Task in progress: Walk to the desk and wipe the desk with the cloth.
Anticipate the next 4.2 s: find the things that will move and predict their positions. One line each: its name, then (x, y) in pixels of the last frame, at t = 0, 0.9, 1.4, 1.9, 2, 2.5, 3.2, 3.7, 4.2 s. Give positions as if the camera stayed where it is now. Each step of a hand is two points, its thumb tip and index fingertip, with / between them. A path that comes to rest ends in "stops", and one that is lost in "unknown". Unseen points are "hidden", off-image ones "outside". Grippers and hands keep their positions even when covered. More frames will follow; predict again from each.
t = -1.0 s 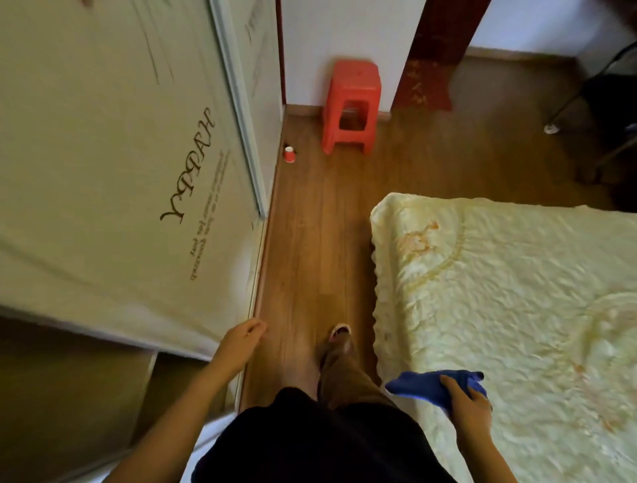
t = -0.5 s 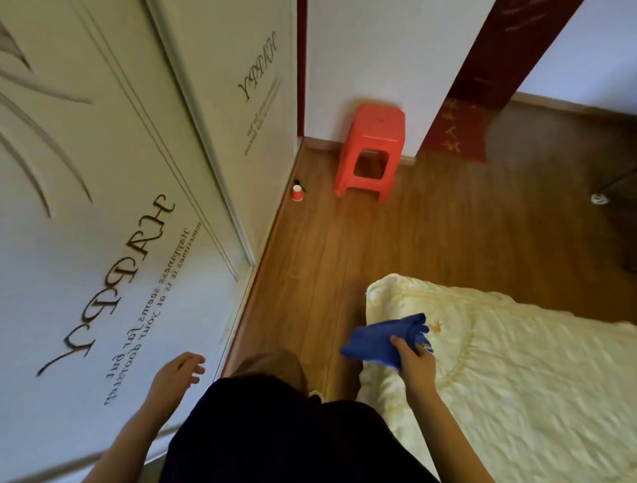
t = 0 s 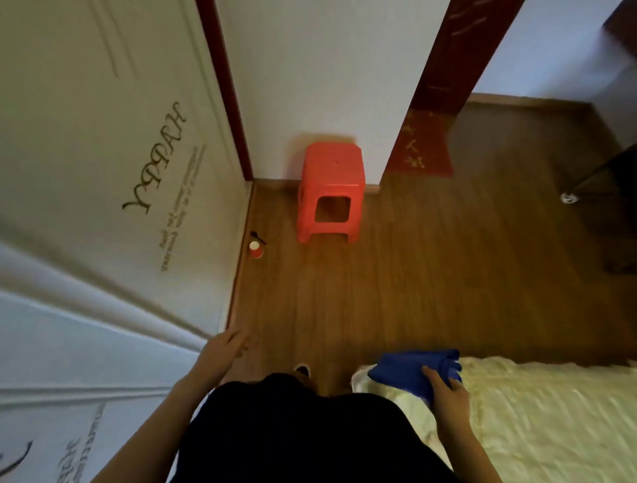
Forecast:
blue cloth: (416, 371) (498, 179) (576, 168) (628, 143) outside outside outside outside outside
left hand: (245, 334)/(251, 343) (377, 151)/(385, 155) (491, 105)/(491, 112) (542, 96)/(544, 99) (539, 93)/(533, 103) (563, 78)/(567, 82) outside outside outside
right hand: (425, 367)/(427, 375) (505, 176)/(502, 182) (584, 165)/(580, 174) outside/(633, 148) outside outside outside outside outside

